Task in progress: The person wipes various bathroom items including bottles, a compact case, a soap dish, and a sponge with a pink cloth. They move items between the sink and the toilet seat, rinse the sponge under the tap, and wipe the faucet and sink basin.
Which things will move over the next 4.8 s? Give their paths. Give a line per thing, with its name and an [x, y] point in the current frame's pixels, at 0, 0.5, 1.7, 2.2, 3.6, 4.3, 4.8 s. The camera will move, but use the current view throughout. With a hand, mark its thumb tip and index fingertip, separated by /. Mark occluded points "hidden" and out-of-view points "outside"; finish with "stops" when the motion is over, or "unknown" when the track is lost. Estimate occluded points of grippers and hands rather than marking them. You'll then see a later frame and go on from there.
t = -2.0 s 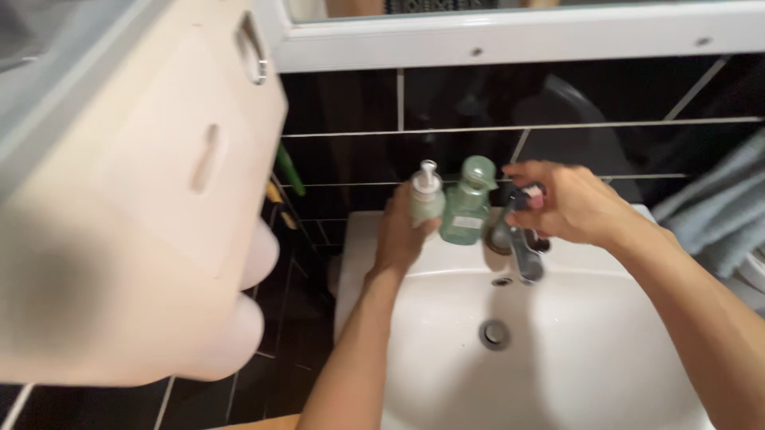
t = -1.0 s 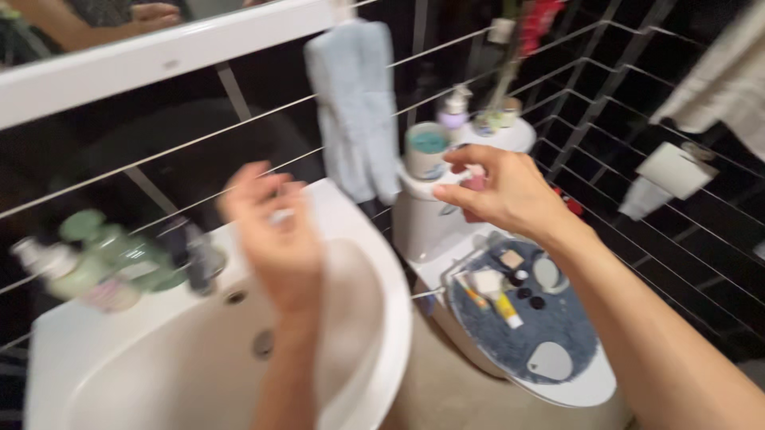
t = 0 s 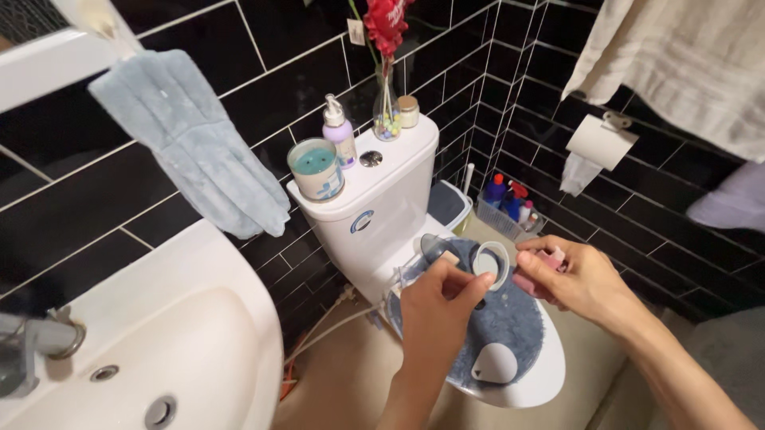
pink cloth: [544, 265] [530, 265] [525, 308] [526, 311] [528, 323] [581, 346] [704, 235]
yellow and white tube: [455, 335] [455, 335] [455, 335] [455, 335] [477, 337] [523, 323] outside
left hand: [483, 279]/[473, 285] [483, 254]/[476, 260] [459, 298]/[463, 283] [473, 294]/[473, 270] [521, 374]/[524, 364] [543, 371]/[551, 351] [764, 355]/outside
right hand: [518, 256]/[521, 255] [510, 268]/[519, 259] [520, 304]/[520, 308] [516, 304]/[518, 311] [522, 318]/[524, 322] [580, 339]/[579, 342] outside/[734, 226]

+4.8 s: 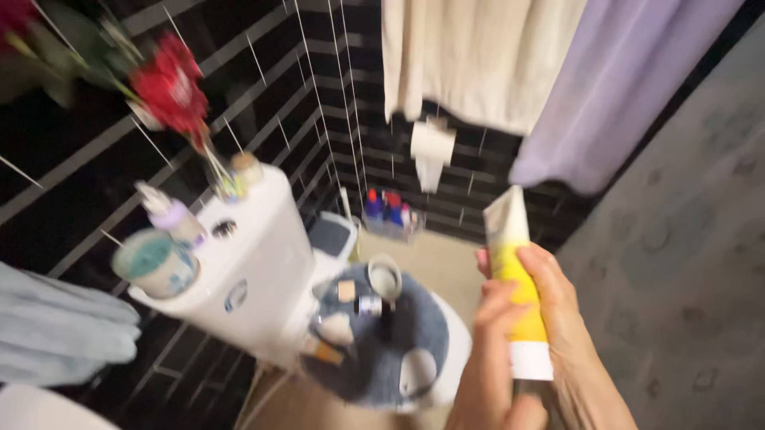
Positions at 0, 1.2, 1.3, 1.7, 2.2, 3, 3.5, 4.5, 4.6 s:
pink cloth: [484, 260] [450, 223] [450, 207] [461, 194] [510, 151] [507, 221] [482, 251] [367, 349] [330, 366]
yellow and white tube: [518, 287] [470, 277] [473, 279] [494, 303] [485, 277] [453, 250] [429, 223] [160, 299] [71, 357]
left hand: [528, 381]/[519, 306] [429, 270]/[457, 233] [434, 272]/[463, 245] [465, 277]/[474, 265] [472, 276]/[473, 268] [440, 243]/[441, 259] [429, 241]/[433, 239] [201, 324]/[192, 289] [117, 392]/[113, 345]
right hand: [523, 251]/[506, 243] [461, 245]/[448, 211] [465, 210]/[451, 183] [463, 198]/[460, 192] [500, 150]/[479, 157] [491, 199]/[453, 212] [473, 254]/[459, 228] [351, 360]/[335, 354] [318, 377]/[308, 380]

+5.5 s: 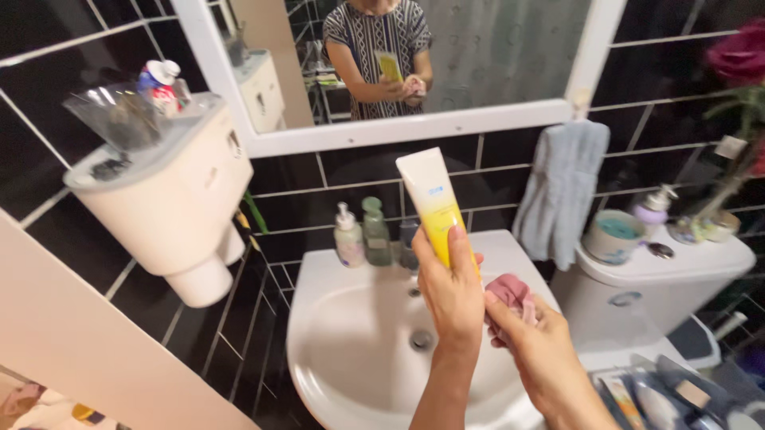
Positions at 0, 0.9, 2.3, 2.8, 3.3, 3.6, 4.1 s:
pink cloth: [509, 299] [384, 226] [294, 196] [299, 203] [304, 204] stops
yellow and white tube: [438, 215] [347, 214] [301, 220] [302, 224] [311, 233] stops
left hand: [454, 231]/[443, 226] [352, 226]/[348, 222] [305, 223]/[298, 213] [308, 230]/[302, 220] [318, 243]/[308, 229] stops
right hand: [496, 292]/[491, 292] [373, 223]/[378, 217] [294, 195]/[292, 191] [303, 202]/[297, 199] [305, 202]/[301, 200] stops

